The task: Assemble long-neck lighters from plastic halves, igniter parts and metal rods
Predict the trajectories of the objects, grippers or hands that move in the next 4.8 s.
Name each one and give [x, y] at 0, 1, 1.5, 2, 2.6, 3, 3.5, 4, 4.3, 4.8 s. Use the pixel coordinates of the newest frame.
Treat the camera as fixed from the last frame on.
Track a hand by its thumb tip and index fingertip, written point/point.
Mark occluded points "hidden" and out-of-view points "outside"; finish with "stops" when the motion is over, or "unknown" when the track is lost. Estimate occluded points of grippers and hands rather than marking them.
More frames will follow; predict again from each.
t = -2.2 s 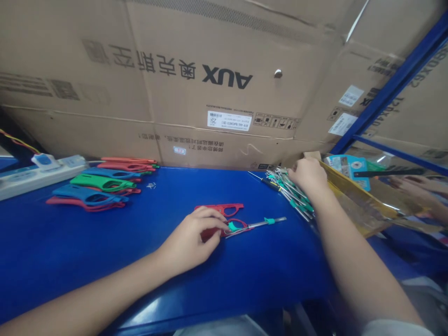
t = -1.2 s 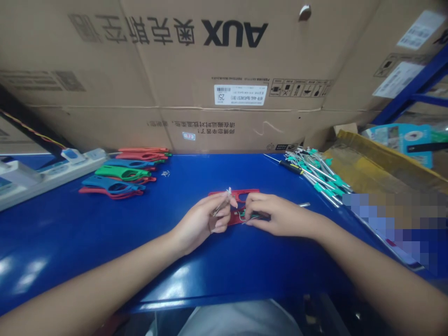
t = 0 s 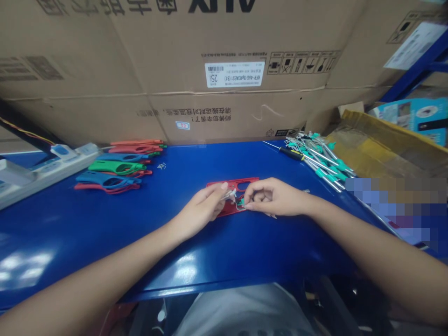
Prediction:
small clear lighter insert with white tip: [227, 195] [234, 202] stops
left hand: [234, 183]/[230, 200] [239, 196]/[236, 214] stops
right hand: [245, 210]/[247, 206] [245, 207]/[238, 205] [243, 204]/[238, 204] [241, 204]/[244, 206] [239, 199]/[245, 202] stops

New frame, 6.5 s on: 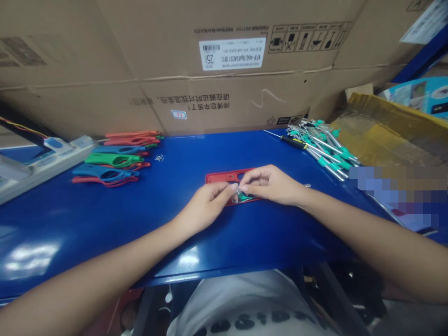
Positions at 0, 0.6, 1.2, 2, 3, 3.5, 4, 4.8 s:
small clear lighter insert with white tip: [234, 191] [230, 197] [226, 198] stops
left hand: [239, 186]/[237, 202] [233, 195]/[227, 200] [226, 205]/[224, 204] [222, 206]/[226, 206] [219, 202]/[226, 203] [219, 202]/[224, 205] [219, 204]/[223, 204] [222, 205]/[226, 204]
right hand: [238, 192]/[241, 191] [239, 184]/[240, 186] [244, 187]/[239, 187] [241, 211]/[231, 201] stops

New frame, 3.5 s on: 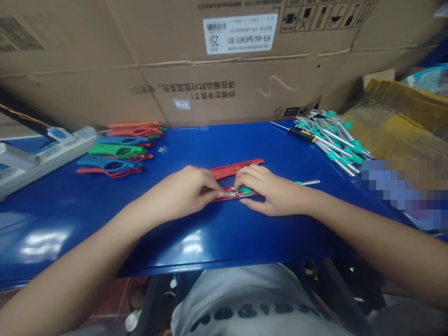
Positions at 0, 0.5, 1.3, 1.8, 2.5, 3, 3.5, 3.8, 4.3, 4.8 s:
red lighter half with green trigger and metal rod: [234, 194] [235, 194] [236, 194] [236, 194] [238, 193] [238, 191] [241, 190] stops
left hand: [222, 194]/[228, 198] [223, 197]/[227, 197] [225, 198]/[229, 197] [225, 203]/[226, 199] [221, 200]/[223, 198] [222, 200]/[228, 196] [237, 199]/[248, 196] [243, 196]/[246, 193] [242, 197]/[247, 194] [240, 197]/[247, 196]
right hand: [244, 201]/[237, 194] [244, 200]/[237, 195] [243, 201]/[237, 196] [248, 199]/[237, 193] [269, 192]/[274, 192] [256, 194]/[256, 191] [256, 191]/[258, 190] [257, 191]/[258, 191] [261, 191]/[258, 192] [264, 190]/[258, 192]

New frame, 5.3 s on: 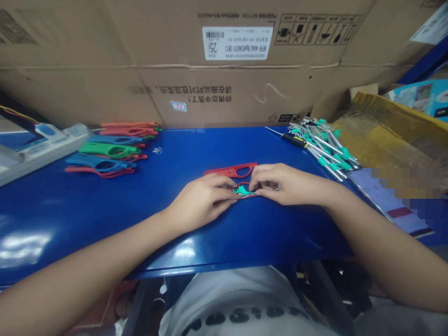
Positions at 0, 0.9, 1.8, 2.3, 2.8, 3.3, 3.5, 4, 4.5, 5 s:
red lighter half with green trigger and metal rod: [237, 193] [235, 194] [235, 197] [235, 192] [237, 182] [232, 187] [231, 190] [234, 183] [235, 185] [232, 174]
red lighter cover half: [231, 172] [231, 175] [233, 192] [234, 188] [237, 180] [232, 184] [232, 188] [234, 181] [235, 182] [232, 171]
left hand: [235, 200]/[241, 199] [223, 184]/[229, 169] [225, 204]/[228, 192] [225, 198]/[224, 193] [228, 187]/[222, 188] [233, 195]/[229, 184] [233, 196]/[226, 194] [229, 190]/[225, 186] [231, 192]/[234, 183] [223, 181]/[225, 175]
right hand: [260, 191]/[253, 195] [250, 171]/[246, 165] [250, 199]/[241, 187] [247, 195]/[241, 185] [247, 187]/[249, 182] [245, 187]/[246, 187] [243, 195]/[232, 190] [247, 187]/[240, 184] [245, 185]/[239, 182] [269, 168]/[267, 166]

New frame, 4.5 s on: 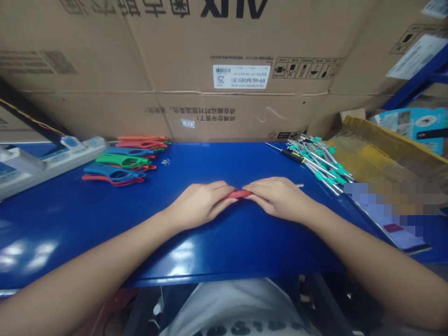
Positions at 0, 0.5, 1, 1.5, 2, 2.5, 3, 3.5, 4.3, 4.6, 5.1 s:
red lighter half with green trigger and metal rod: [237, 196] [235, 185] [237, 192] [231, 192] [232, 194] [231, 196] [230, 198] [233, 191] stops
red lighter cover half: [237, 193] [235, 182] [237, 190] [231, 189] [232, 190] [231, 193] [230, 195] [233, 190] stops
black and yellow screwdriver: [287, 153] [287, 153] [287, 153] [287, 153] [287, 153] [287, 153] [287, 153] [287, 153] [287, 153] [287, 153] [280, 145]
left hand: [235, 202]/[237, 194] [227, 192]/[229, 186] [231, 199]/[234, 192] [233, 194]/[229, 204] [232, 198]/[232, 201] [230, 202]/[231, 200] [231, 202]/[230, 203] [225, 198]/[230, 182] [224, 196]/[228, 190] [222, 199]/[228, 191] [221, 200]/[226, 192]
right hand: [247, 196]/[241, 193] [269, 181]/[267, 179] [250, 196]/[247, 191] [254, 193]/[249, 192] [257, 192]/[252, 195] [253, 196]/[253, 203] [249, 202]/[251, 205] [261, 187]/[260, 187] [248, 195]/[254, 188] [277, 160]/[282, 155] [289, 151]/[290, 146]

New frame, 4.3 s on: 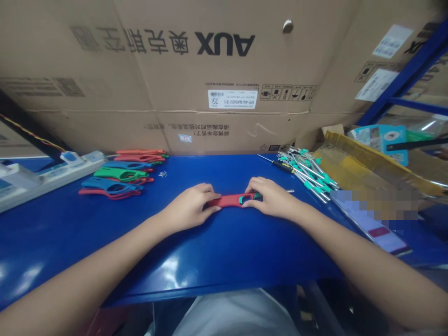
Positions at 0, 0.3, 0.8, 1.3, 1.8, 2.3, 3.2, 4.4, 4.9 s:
red lighter half with green trigger and metal rod: [230, 202] [229, 203] [231, 204] [225, 206] [226, 207] [245, 218] stops
red lighter cover half: [230, 200] [229, 202] [231, 202] [225, 204] [226, 205] [245, 217] stops
black and yellow screwdriver: [279, 164] [279, 164] [267, 159] [174, 175] [172, 169] [221, 170] [245, 182] [240, 190] hidden
left hand: [219, 207]/[223, 201] [218, 210]/[223, 202] [217, 211]/[221, 203] [219, 212]/[221, 203] [223, 215]/[225, 205] [235, 231]/[240, 213] [237, 217]/[239, 215] [241, 230]/[241, 230] [232, 231]/[239, 211]
right hand: [242, 206]/[247, 198] [269, 172]/[273, 166] [279, 162]/[280, 158] [194, 166]/[198, 178] [195, 160]/[196, 169] [260, 145]/[252, 157] [254, 156]/[254, 165] [241, 197]/[247, 165] [240, 187]/[245, 162]

